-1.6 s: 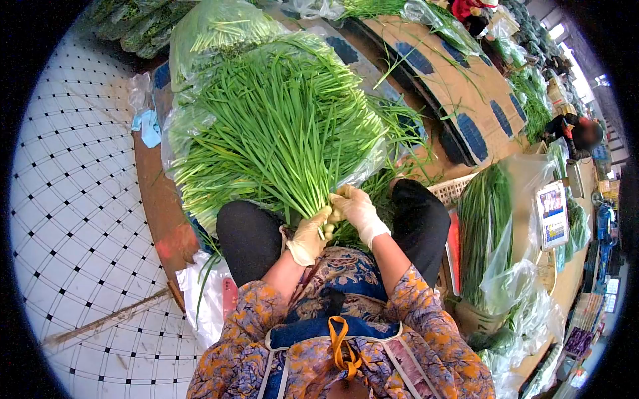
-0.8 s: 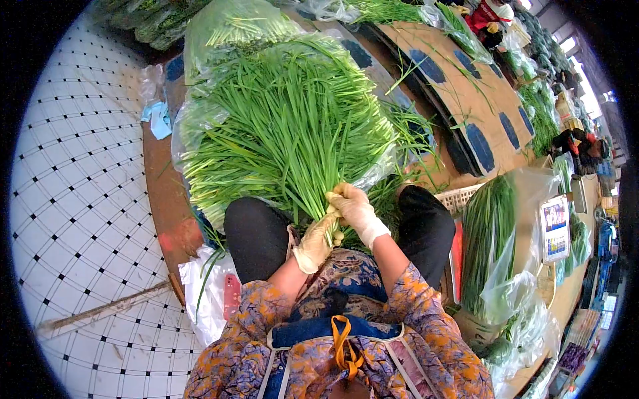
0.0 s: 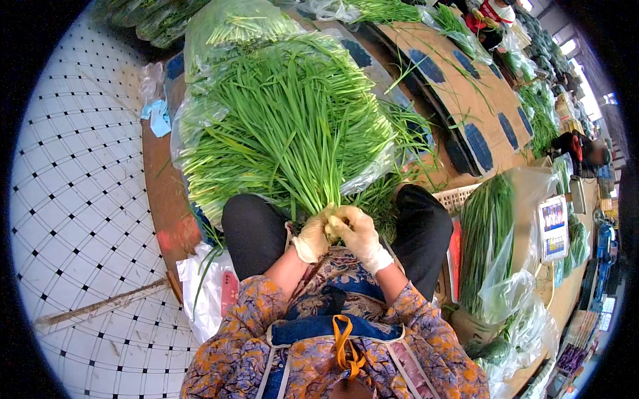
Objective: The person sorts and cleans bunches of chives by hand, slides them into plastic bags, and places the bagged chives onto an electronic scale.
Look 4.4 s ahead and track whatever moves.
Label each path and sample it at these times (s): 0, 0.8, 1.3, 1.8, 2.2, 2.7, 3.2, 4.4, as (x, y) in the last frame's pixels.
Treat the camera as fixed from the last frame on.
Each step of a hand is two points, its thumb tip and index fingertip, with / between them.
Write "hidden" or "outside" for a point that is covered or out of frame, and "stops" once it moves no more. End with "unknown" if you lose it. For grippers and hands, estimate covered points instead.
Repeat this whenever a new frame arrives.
left hand: (328, 201)/(337, 207) (326, 215)/(342, 215) (323, 214)/(339, 210) (318, 205)/(332, 209) (325, 207)/(339, 208) (314, 206)/(335, 203) (316, 207)/(335, 200) (330, 207)/(342, 204)
right hand: (333, 219)/(335, 215) (335, 197)/(335, 199) (344, 195)/(346, 191) (329, 218)/(334, 215) (330, 231)/(335, 227) (338, 220)/(346, 220) (342, 208)/(343, 202) (351, 222)/(353, 220)

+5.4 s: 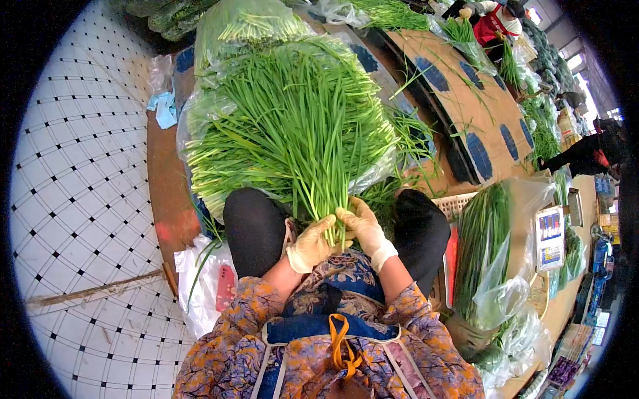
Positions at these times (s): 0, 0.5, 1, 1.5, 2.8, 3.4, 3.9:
bunch of green chives: (321, 168) (323, 168) (327, 169) (334, 170) (338, 170) (334, 173) (378, 162)
left hand: (330, 217)/(343, 215) (334, 225)/(341, 213) (334, 220)/(345, 214) (320, 213)/(341, 209) (333, 216)/(343, 215) (338, 229)/(345, 226) (356, 248)/(351, 222)
right hand: (340, 209)/(343, 199) (335, 210)/(347, 193) (344, 214)/(354, 195) (338, 225)/(335, 216) (343, 216)/(349, 216) (341, 214)/(345, 205) (359, 203)/(361, 198)

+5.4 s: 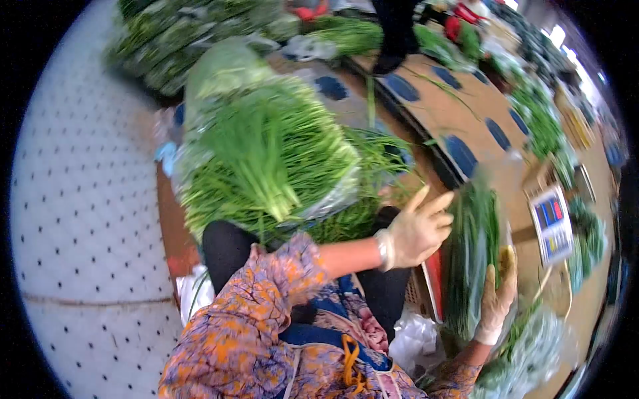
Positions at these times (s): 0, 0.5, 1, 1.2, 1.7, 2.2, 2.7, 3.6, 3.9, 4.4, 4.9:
bunch of green chives: (260, 165) (261, 169) (257, 165) (265, 165) (259, 158) (268, 159) (256, 128) (259, 198) stops
left hand: (436, 230)/(439, 221) (272, 224)/(272, 213) (275, 212)/(275, 201) (273, 209)/(269, 192) (283, 206)/(285, 204) (289, 203)/(294, 197) (290, 206)/(294, 191) (279, 243)/(298, 240) stops
right hand: (487, 269)/(505, 250) (277, 218)/(293, 186) (282, 186)/(292, 182) (282, 183)/(295, 179) (274, 187)/(293, 182) (293, 193)/(301, 191) (279, 150)/(288, 152) (290, 246)/(297, 256) (290, 232)/(294, 235) (291, 235)/(292, 239) (282, 231)/(293, 231)

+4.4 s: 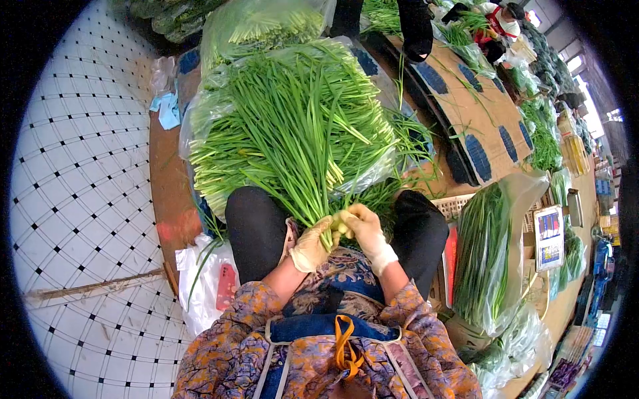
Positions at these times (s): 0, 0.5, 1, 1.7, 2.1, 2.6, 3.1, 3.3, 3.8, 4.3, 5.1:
bunch of green chives: (304, 170) (303, 170) (309, 173) (311, 173) (311, 168) (320, 165) (317, 174) (320, 175) (315, 178) (318, 176) (325, 170)
left hand: (325, 219)/(333, 218) (323, 222)/(335, 219) (325, 219)/(337, 216) (329, 218)/(338, 217) (336, 222)/(336, 221) (340, 230)/(336, 216) (325, 218)/(336, 219) (316, 215)/(333, 215) (311, 211)/(334, 210) (324, 215)/(335, 215) (325, 218)/(336, 218)
right hand: (345, 213)/(343, 217) (328, 206)/(337, 207) (344, 210)/(345, 216) (342, 218)/(342, 221) (338, 213)/(347, 217) (324, 216)/(336, 214) (368, 207)/(365, 212) (335, 216)/(345, 215) (345, 212)/(351, 212) (343, 215)/(347, 214) (354, 199)/(354, 196)

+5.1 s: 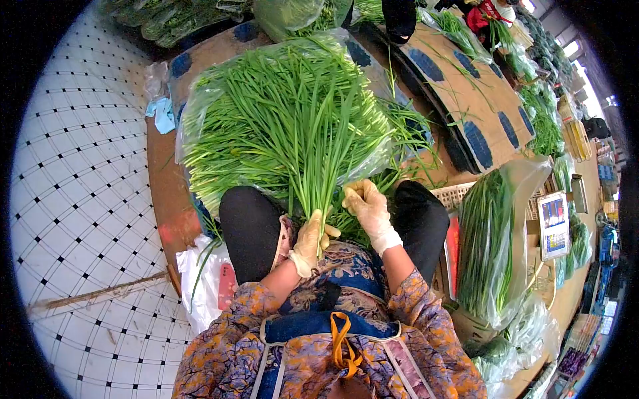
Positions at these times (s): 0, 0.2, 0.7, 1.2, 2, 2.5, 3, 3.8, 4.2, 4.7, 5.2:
bunch of green chives: (318, 165) (313, 167) (313, 165) (314, 172) (408, 168) (575, 163) (506, 248) hidden hidden hidden hidden
bunch of green chives: hidden hidden hidden hidden (291, 127) hidden hidden (289, 122) (283, 102) (303, 83) (288, 159)
left hand: (318, 213)/(331, 213) (314, 218)/(331, 217) (311, 223)/(332, 245) (320, 224)/(333, 237) (365, 252)/(363, 218) (513, 223)/(519, 209) (533, 193)/(542, 184) (304, 187)/(300, 165) (313, 162)/(312, 151) (318, 174)/(328, 164) (323, 207)/(333, 202)
right hand: (348, 192)/(348, 189) (343, 165)/(343, 155) (333, 121)/(327, 104) (340, 121)/(335, 116) (392, 188)/(387, 180) (561, 235)/(569, 218) (507, 278)/(518, 273) (316, 160)/(329, 147) (323, 137)/(336, 132) (348, 168)/(350, 146) (330, 193)/(332, 197)

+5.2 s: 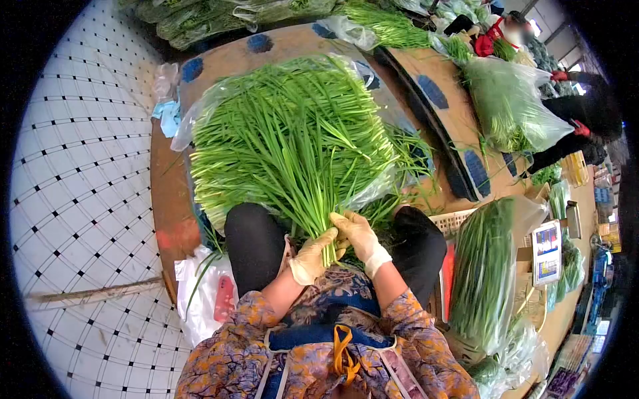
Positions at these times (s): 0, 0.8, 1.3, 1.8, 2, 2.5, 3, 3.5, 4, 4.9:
left hand: (328, 231)/(338, 227) (322, 227)/(331, 222) (317, 229)/(334, 229) (321, 230)/(333, 227) (325, 231)/(337, 228) (319, 226)/(335, 227) (319, 224)/(330, 225) (337, 226)/(342, 227) (338, 235)/(336, 224) (315, 234)/(331, 230)
right hand: (336, 217)/(336, 220) (365, 228)/(361, 229) (342, 210)/(346, 206) (382, 211)/(377, 214) (383, 221)/(389, 218) (339, 212)/(339, 218) (327, 214)/(334, 218) (364, 227)/(360, 230) (334, 227)/(347, 218) (321, 219)/(325, 221)

